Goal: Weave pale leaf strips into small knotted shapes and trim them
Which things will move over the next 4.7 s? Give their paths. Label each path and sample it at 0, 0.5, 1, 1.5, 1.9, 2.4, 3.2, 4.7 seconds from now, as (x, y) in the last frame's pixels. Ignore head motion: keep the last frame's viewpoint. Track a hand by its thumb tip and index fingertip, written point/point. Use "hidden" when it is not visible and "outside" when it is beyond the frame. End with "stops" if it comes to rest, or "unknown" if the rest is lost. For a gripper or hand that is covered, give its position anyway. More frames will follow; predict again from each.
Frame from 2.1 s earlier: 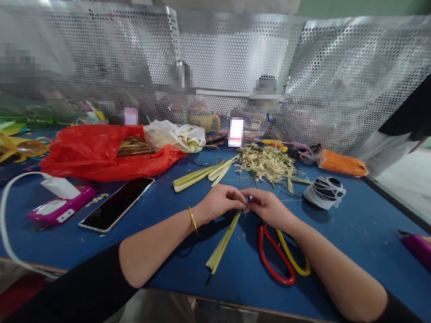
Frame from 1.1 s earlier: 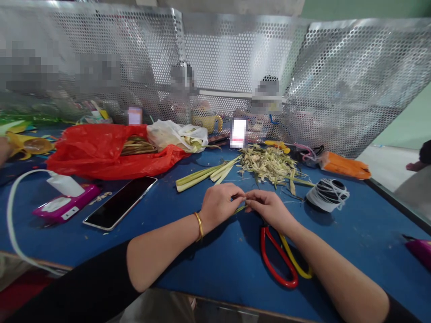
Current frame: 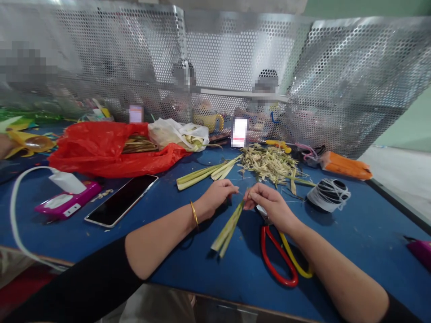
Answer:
bundle of pale green leaf strips: (230, 226) (225, 227) (228, 231) (232, 237) (233, 237) (230, 227) (227, 225) (230, 217)
left hand: (240, 190)/(235, 194) (246, 192)/(237, 196) (249, 195)/(242, 202) (252, 207)/(246, 207) (252, 199)/(246, 202) (249, 199)/(243, 198) (246, 201)/(243, 199) (245, 194)/(246, 197)
right hand: (248, 193)/(247, 200) (245, 197)/(251, 205) (247, 197)/(251, 204) (247, 197)/(244, 199) (249, 202)/(244, 201) (249, 199)/(249, 202) (247, 203)/(238, 193) (246, 198)/(242, 199)

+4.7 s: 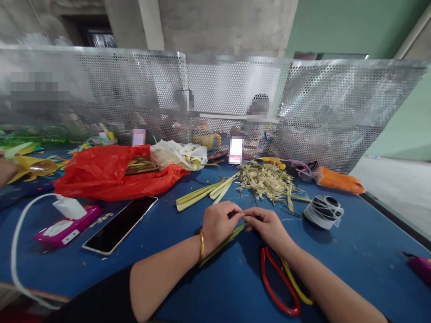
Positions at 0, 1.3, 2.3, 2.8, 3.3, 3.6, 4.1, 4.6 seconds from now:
bundle of pale green leaf strips: (229, 239) (228, 223) (234, 239) (234, 220) (231, 216) (226, 197) (238, 173) (235, 170)
scissors with red and yellow handles: (277, 266) (277, 266) (277, 266) (277, 266) (277, 266) (273, 254) (286, 217) (273, 203)
left hand: (242, 214)/(243, 216) (229, 205)/(229, 211) (243, 209)/(240, 214) (249, 214)/(248, 215) (250, 207)/(239, 213) (244, 196)/(232, 200) (248, 175)/(244, 180) (242, 173)/(239, 178)
right hand: (244, 218)/(240, 219) (253, 206)/(254, 215) (242, 214)/(244, 221) (253, 207)/(249, 214) (251, 232)/(243, 229) (287, 272)/(276, 259) (287, 232)/(277, 212) (280, 188)/(254, 199)

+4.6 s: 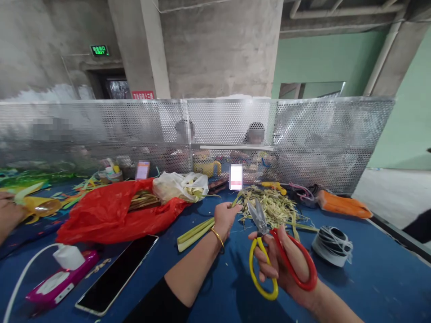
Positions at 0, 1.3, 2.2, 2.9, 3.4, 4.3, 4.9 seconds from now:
bundle of pale green leaf strips: (235, 203) (237, 217) (246, 274) (267, 236) (254, 235) (261, 234) (263, 236)
scissors with red and yellow handles: (273, 249) (279, 242) (270, 261) stops
left hand: (242, 206)/(240, 211) (252, 213)/(248, 219) (251, 243)/(255, 250) (269, 277)/(271, 271) (267, 263)/(268, 273) (265, 260)/(266, 273) (262, 257)/(269, 272)
right hand: (279, 225)/(255, 239) (271, 224)/(262, 232) (246, 269)/(236, 264) (258, 238)/(258, 242) (258, 238)/(259, 243) (265, 235)/(266, 233) (260, 238)/(261, 244)

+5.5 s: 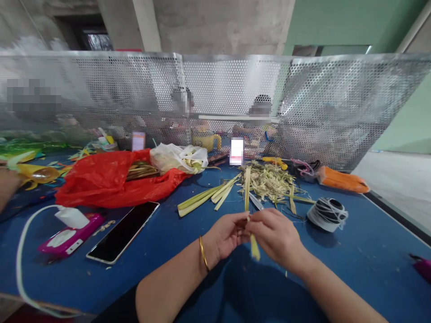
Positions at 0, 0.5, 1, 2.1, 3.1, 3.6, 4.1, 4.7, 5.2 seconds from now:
bundle of pale green leaf strips: (249, 220) (246, 230) (255, 233) (242, 220) (246, 222) (245, 219) (242, 217) (253, 223) (243, 213)
left hand: (249, 215)/(255, 219) (255, 215)/(256, 223) (262, 227)/(265, 234) unknown
right hand: (252, 229)/(247, 232) (258, 215)/(253, 213) (265, 203)/(269, 212) (256, 226)/(251, 231) (265, 206)/(272, 214) (270, 202)/(275, 210) (258, 224)/(248, 224) (262, 213)/(258, 215) (268, 209)/(266, 205)

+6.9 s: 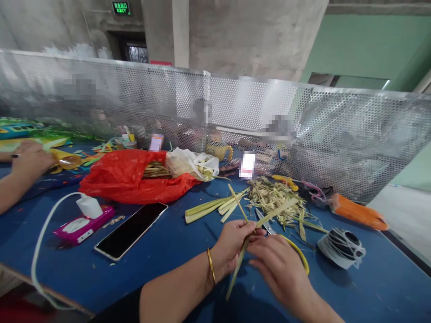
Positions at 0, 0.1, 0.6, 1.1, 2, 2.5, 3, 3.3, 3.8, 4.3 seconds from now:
bundle of pale green leaf strips: (251, 231) (255, 234) (256, 240) (247, 232) (263, 239) (253, 228) (260, 236) (262, 239) (263, 234) (267, 233)
left hand: (259, 222)/(260, 229) (268, 229)/(267, 238) (257, 226)/(266, 240) (248, 220)/(257, 225) (262, 226)/(270, 238) (251, 217)/(258, 223) (267, 229)/(268, 245) (272, 235)/(265, 240) (271, 232)/(262, 242) (269, 242)/(269, 235)
right hand: (254, 257)/(248, 255) (263, 234)/(260, 225) (266, 237)/(265, 241) (259, 260)/(250, 255) (264, 234)/(267, 239) (270, 246)/(259, 240) (266, 224)/(264, 230) (264, 228)/(271, 242) (265, 230)/(265, 238) (269, 227)/(271, 232)

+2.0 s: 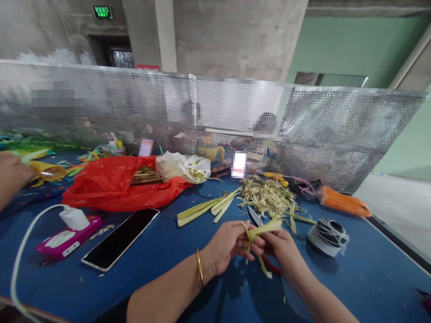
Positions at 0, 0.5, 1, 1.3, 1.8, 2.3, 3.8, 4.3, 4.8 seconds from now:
bundle of pale green leaf strips: (253, 235) (243, 225) (249, 232) (252, 235) (253, 230) (257, 229) (255, 232) (252, 227) (256, 230)
left hand: (251, 222)/(259, 233) (241, 215)/(248, 220) (255, 224)/(257, 240) (260, 230)/(255, 236) (259, 227)/(253, 238) (257, 237)/(258, 231) (251, 231)/(248, 231) (251, 222)/(245, 220) (254, 230)/(256, 230)
right hand: (253, 230)/(257, 235) (259, 241)/(248, 236) (254, 220)/(253, 226) (254, 224)/(261, 237) (255, 226)/(255, 234) (259, 223)/(261, 228) (254, 224)/(255, 235) (264, 234)/(257, 232) (258, 227)/(271, 246)

